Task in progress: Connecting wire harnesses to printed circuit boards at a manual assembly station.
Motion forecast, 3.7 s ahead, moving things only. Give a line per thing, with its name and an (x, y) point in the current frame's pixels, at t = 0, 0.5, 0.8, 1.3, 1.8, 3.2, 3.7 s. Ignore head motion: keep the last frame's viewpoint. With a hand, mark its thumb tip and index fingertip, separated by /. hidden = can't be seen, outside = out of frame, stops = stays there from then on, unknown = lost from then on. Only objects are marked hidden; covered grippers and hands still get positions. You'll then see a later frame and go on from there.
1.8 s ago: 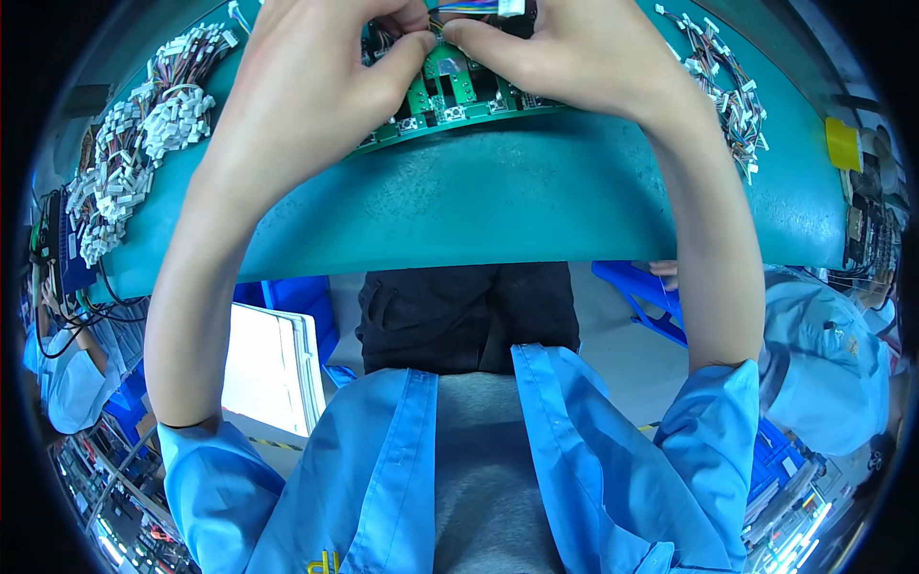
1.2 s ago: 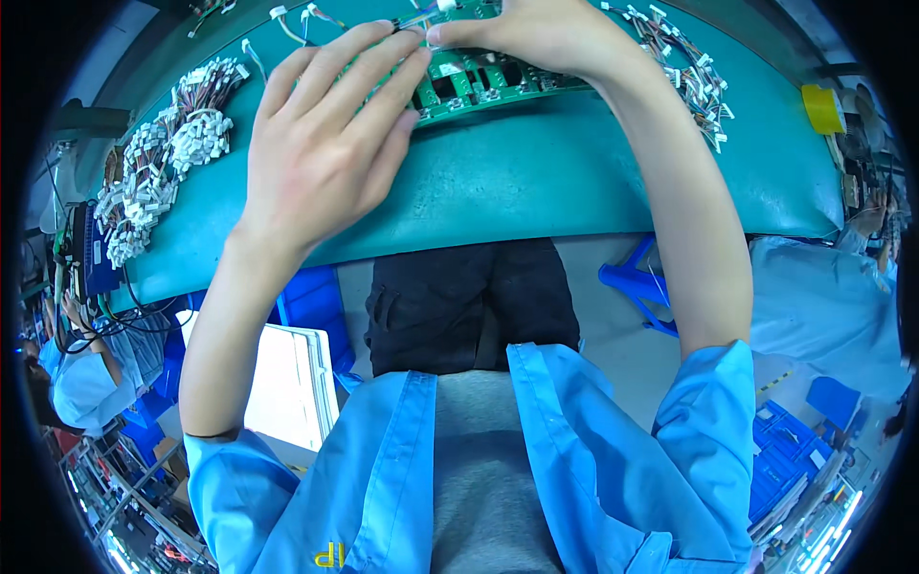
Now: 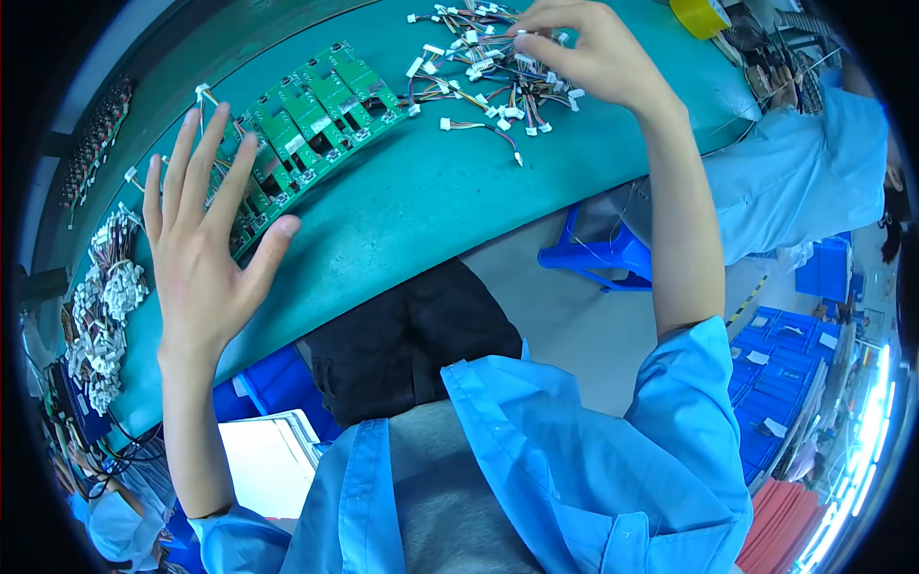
multicolored wire harness with white connectors: hidden (355, 76) (248, 91) (260, 107) (235, 276) (276, 117) (275, 121)
multicolored wire harness with white connectors: hidden (436, 59) (431, 144) (433, 188) (454, 179) (390, 202) (390, 202)
left hand: (295, 212)/(265, 134) (412, 121)/(416, 98) (275, 126)/(272, 124) (258, 125)/(253, 126) (284, 299)/(287, 281) (256, 128)/(260, 125) (244, 138)/(249, 133)
right hand: (526, 42)/(520, 42) (441, 103)/(437, 94) (432, 157)/(436, 147) (433, 201)/(431, 195) (404, 207)/(385, 196) (402, 217)/(405, 216) (401, 218)/(401, 217)

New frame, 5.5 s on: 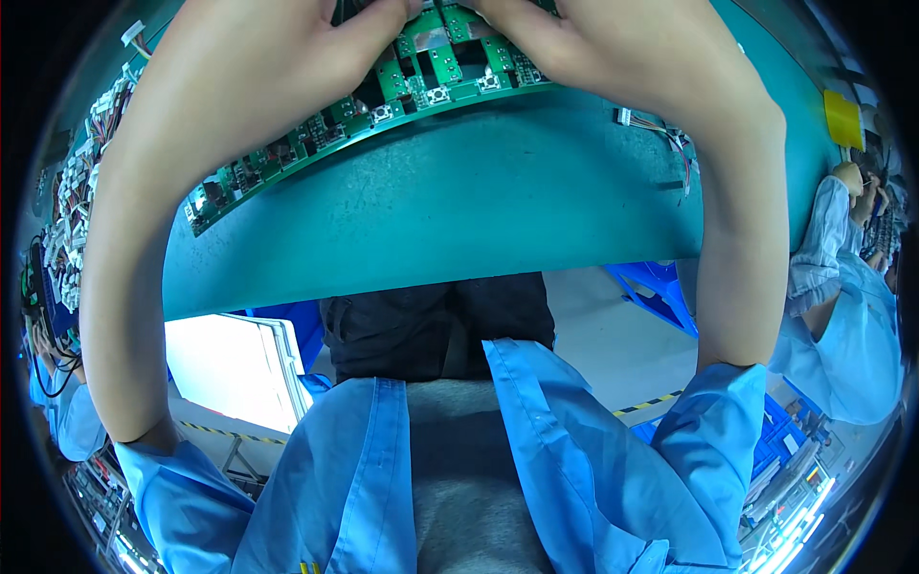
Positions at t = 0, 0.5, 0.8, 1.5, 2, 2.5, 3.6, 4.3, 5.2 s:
multicolored wire harness with white connectors: (428, 4) outside hidden hidden hidden outside hidden hidden hidden
multicolored wire harness with white connectors: hidden hidden (410, 3) (415, 0) outside outside hidden hidden hidden
multicolored wire harness with white connectors: hidden hidden hidden hidden hidden hidden (617, 44) outside hidden
multicolored wire harness with white connectors: hidden hidden hidden hidden hidden hidden hidden (668, 42) (581, 127)
left hand: (380, 21)/(381, 16) (373, 20)/(377, 15) (330, 24)/(332, 17) (362, 37)/(360, 36) (391, 6)/outside outside (571, 28)/outside outside outside
right hand: (509, 8)/(520, 13) outside outside (500, 11)/(503, 14) outside (662, 85)/(659, 77) (626, 19)/(615, 6) (661, 44)/(656, 23) (581, 151)/(574, 146)

